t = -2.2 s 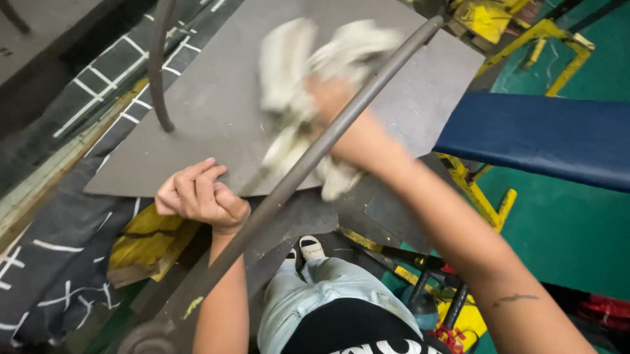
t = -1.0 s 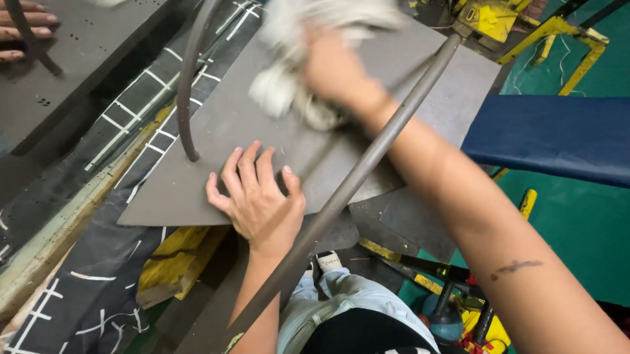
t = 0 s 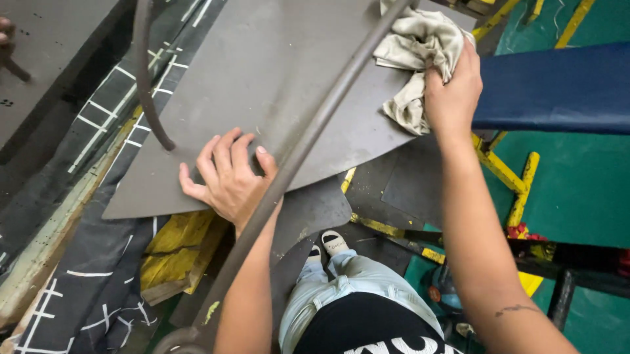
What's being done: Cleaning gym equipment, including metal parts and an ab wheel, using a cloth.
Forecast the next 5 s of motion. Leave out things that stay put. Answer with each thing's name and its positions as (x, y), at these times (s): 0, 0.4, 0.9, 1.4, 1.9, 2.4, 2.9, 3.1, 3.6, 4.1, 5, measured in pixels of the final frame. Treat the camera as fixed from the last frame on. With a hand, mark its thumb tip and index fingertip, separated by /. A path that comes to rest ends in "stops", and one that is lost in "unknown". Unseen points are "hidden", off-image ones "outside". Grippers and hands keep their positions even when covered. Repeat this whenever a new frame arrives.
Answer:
off-white cloth: (418, 59) (435, 91) (415, 129) (317, 204) (315, 242) (381, 289) (430, 328) (446, 343) (445, 343) (437, 351) outside
left hand: (260, 150)/(251, 141) (260, 150)/(254, 144) (259, 152)/(254, 144) (279, 247)/(278, 238) (304, 281)/(305, 275) (373, 314)/(371, 290) (406, 331)/(407, 334) outside/(438, 339) (412, 319)/(412, 307) (419, 333)/(409, 322) outside
right hand: (432, 65)/(456, 37) (432, 116)/(460, 95) (389, 159)/(411, 134) (338, 226)/(327, 196) (332, 280)/(320, 248) (383, 322)/(384, 301) outside/(437, 353) outside outside outside outside

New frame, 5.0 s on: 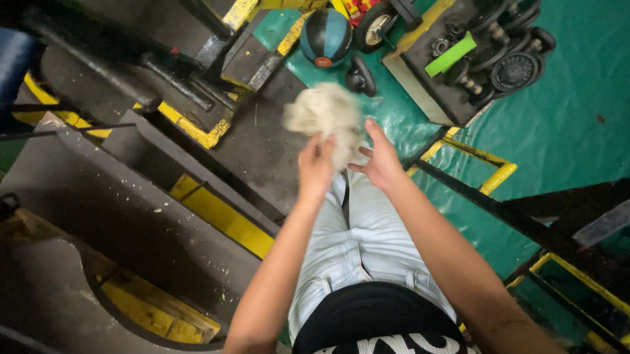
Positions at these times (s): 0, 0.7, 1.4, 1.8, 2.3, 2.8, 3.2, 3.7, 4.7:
off-white cloth: (327, 118) (314, 150) (310, 128) (358, 78) (350, 93) (332, 169) (318, 176) (336, 118) (478, 37)
left hand: (331, 138)/(323, 132) (283, 134)/(272, 124) (308, 113)/(297, 108) (335, 62)/(339, 66) (322, 110)/(326, 104) (321, 197)/(317, 193) (306, 221)/(302, 206) (321, 133)/(318, 132) (470, 31)/(470, 32)
right hand: (368, 123)/(364, 121) (347, 143)/(336, 141) (349, 113)/(333, 117) (368, 57)/(352, 58) (353, 70)/(339, 75) (324, 162)/(315, 161) (312, 158)/(305, 160) (342, 98)/(328, 81) (487, 36)/(477, 36)

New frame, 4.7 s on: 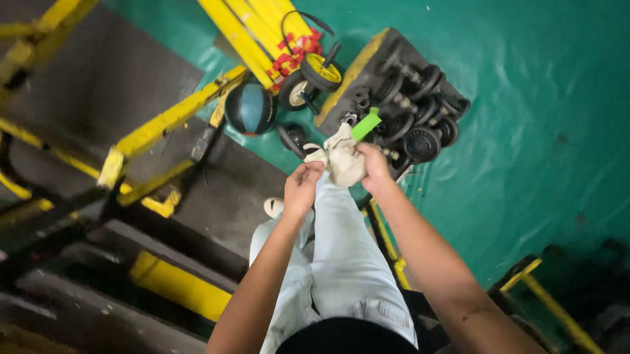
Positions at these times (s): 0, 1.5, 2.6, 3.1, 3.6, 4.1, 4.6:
off-white cloth: (341, 157) (308, 169) (312, 87) (306, 94) (308, 171) (222, 119) (151, 205)
yellow ab wheel with black handles: (322, 71) (322, 71) (328, 76) (300, 58) (251, 125) (218, 164) (178, 238)
left hand: (317, 169)/(321, 165) (260, 177)/(267, 174) (260, 134)/(262, 129) (240, 154)/(244, 151) (229, 143)/(227, 135) (221, 191)/(198, 179) (156, 290)/(166, 257)
right hand: (358, 145)/(352, 142) (312, 149)/(321, 153) (324, 78)/(313, 75) (311, 68)/(295, 70) (286, 132)/(287, 136) (239, 148)/(246, 102) (172, 236)/(144, 196)

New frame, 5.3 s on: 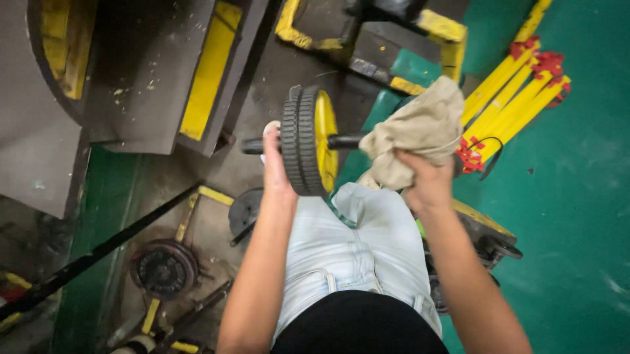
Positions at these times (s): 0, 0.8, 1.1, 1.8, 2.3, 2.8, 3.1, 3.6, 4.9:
off-white cloth: (418, 133) outside outside outside outside outside outside outside outside
yellow ab wheel with black handles: (310, 142) outside outside outside outside outside outside outside outside
left hand: (271, 129)/(293, 127) outside/(42, 11) outside outside outside outside outside outside outside
right hand: (401, 156)/(414, 127) outside outside outside outside outside outside (127, 12)/outside outside

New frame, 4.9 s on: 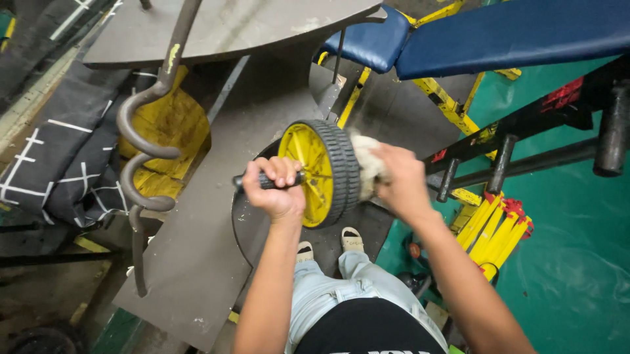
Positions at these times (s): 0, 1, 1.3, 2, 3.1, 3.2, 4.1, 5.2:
off-white cloth: (366, 165) hidden hidden hidden (349, 174) (377, 156) (355, 179) (375, 192)
yellow ab wheel with black handles: (318, 174) (342, 198) (342, 175) (342, 179) (323, 211) (323, 201) (316, 181) (332, 176)
left hand: (250, 164)/(270, 178) (308, 189)/(310, 200) (288, 133)/(290, 148) (301, 130)/(304, 146) (310, 186)/(337, 143) (292, 183)/(320, 158) (239, 176)/(290, 169) (240, 159)/(269, 156)
right hand: (375, 188)/(370, 154) (360, 210)/(352, 184) (358, 195)/(360, 173) (347, 205)/(349, 185) (340, 168)/(342, 154) (380, 139)/(372, 134) (348, 203)/(358, 167) (400, 178)/(382, 158)

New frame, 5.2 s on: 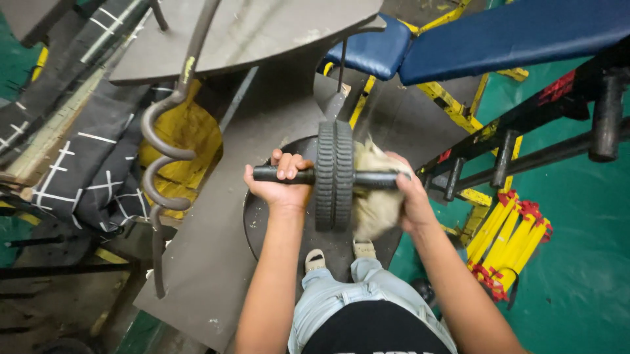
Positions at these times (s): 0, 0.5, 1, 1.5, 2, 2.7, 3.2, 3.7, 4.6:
off-white cloth: (377, 192) (395, 152) (419, 100) outside outside outside outside outside outside
yellow ab wheel with black handles: (335, 177) (373, 170) (352, 36) outside outside outside outside outside outside
left hand: (247, 164)/(273, 160) (274, 102)/(308, 105) outside unknown
right hand: (400, 176)/(383, 158) (396, 202)/(394, 180) (386, 99)/(390, 80) outside outside outside outside unknown

